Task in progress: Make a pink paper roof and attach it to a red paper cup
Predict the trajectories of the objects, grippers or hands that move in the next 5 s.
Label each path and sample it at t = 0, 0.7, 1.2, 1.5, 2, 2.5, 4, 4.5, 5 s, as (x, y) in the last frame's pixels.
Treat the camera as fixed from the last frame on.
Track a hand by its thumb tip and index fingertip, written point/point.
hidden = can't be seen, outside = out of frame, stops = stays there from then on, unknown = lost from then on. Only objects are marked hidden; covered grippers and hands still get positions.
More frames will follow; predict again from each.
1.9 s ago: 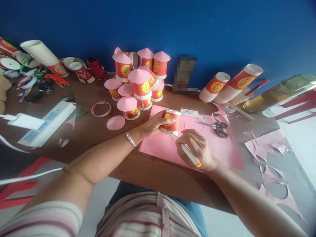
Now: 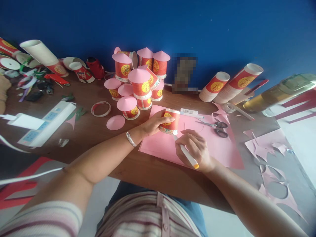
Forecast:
red paper cup: (170, 122) (170, 121) (173, 121) (172, 120) (170, 115) stops
white craft knife with orange end: (188, 155) (187, 157) (184, 158) (185, 158) (191, 131) (185, 130) (189, 147) stops
left hand: (176, 119)/(175, 119) (174, 118)/(175, 116) (172, 115)/(178, 115) (174, 117)/(177, 118) (168, 111)/(175, 110) (168, 113)/(176, 111) (172, 114)/(174, 112) stops
right hand: (180, 143)/(177, 148) (178, 145)/(175, 151) (175, 148)/(172, 153) (174, 148)/(172, 152) (185, 130)/(182, 124) (180, 129)/(178, 126) (181, 138)/(179, 137) stops

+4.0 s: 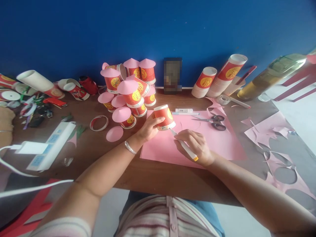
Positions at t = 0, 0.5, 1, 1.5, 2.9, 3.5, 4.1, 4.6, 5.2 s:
white craft knife with orange end: (186, 147) (185, 145) (184, 146) (186, 148) (186, 150) (181, 156) (187, 150) stops
right hand: (178, 140)/(174, 139) (178, 138)/(175, 138) (176, 139)/(174, 140) (177, 140)/(175, 141) (176, 141)/(174, 142) (171, 151)/(168, 152) (178, 142)/(174, 142) stops

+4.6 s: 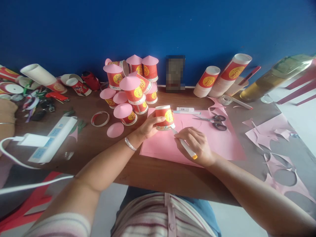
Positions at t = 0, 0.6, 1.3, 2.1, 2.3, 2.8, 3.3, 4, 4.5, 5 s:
white craft knife with orange end: (186, 145) (185, 147) (184, 153) (181, 156) (186, 150) stops
right hand: (177, 138)/(175, 139) (176, 139)/(174, 141) (176, 143)/(173, 147) (171, 148)/(170, 151) (177, 141)/(174, 144) stops

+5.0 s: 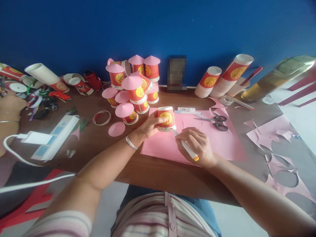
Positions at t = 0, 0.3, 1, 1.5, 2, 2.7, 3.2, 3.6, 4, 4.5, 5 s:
white craft knife with orange end: (187, 147) (187, 150) (181, 155) (181, 157) (186, 148) (185, 150) (182, 152) (180, 154) (182, 155) (186, 148) (185, 149)
right hand: (178, 139)/(176, 141) (177, 140)/(176, 143) (172, 149)/(170, 151) (172, 149)/(170, 153) (178, 140)/(174, 141) (176, 141)/(173, 144) (174, 146)/(171, 148) (172, 148)/(170, 150) (173, 147)/(171, 149) (178, 140)/(175, 142) (177, 141)/(174, 143)

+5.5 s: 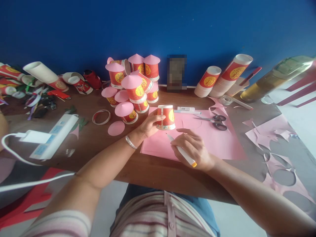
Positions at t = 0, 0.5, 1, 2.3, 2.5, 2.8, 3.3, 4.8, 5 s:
red paper cup: (166, 117) (167, 116) (166, 116) (174, 122) (172, 120) (173, 121) (174, 122) (171, 120) (171, 120)
white craft knife with orange end: (183, 153) (179, 153) (178, 153) (192, 137) (197, 138) (195, 140) (190, 139) (193, 137) (194, 136)
left hand: (166, 116)/(172, 111) (165, 115)/(172, 108) (166, 115)/(170, 107) (179, 131)/(179, 116) (178, 128)/(177, 117) (180, 131)/(178, 116) (181, 132)/(179, 116) (179, 130)/(179, 119) (179, 130)/(179, 120)
right hand: (175, 145)/(171, 148) (171, 148)/(168, 150) (170, 148)/(168, 149) (182, 133)/(179, 128) (186, 131)/(184, 128) (185, 132)/(183, 131) (182, 133)/(179, 132) (186, 131)/(181, 129) (186, 130)/(182, 128)

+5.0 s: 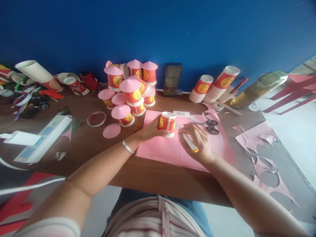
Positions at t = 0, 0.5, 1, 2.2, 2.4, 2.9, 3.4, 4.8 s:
white craft knife with orange end: (188, 140) (187, 142) (181, 149) (178, 146) (178, 147) (184, 92) (178, 86) (180, 146)
right hand: (181, 134)/(177, 131) (179, 136)/(177, 137) (175, 140)/(172, 141) (173, 140)/(170, 140) (171, 141)/(169, 141) (186, 102)/(177, 98) (180, 96)/(174, 91) (174, 140)/(171, 138)

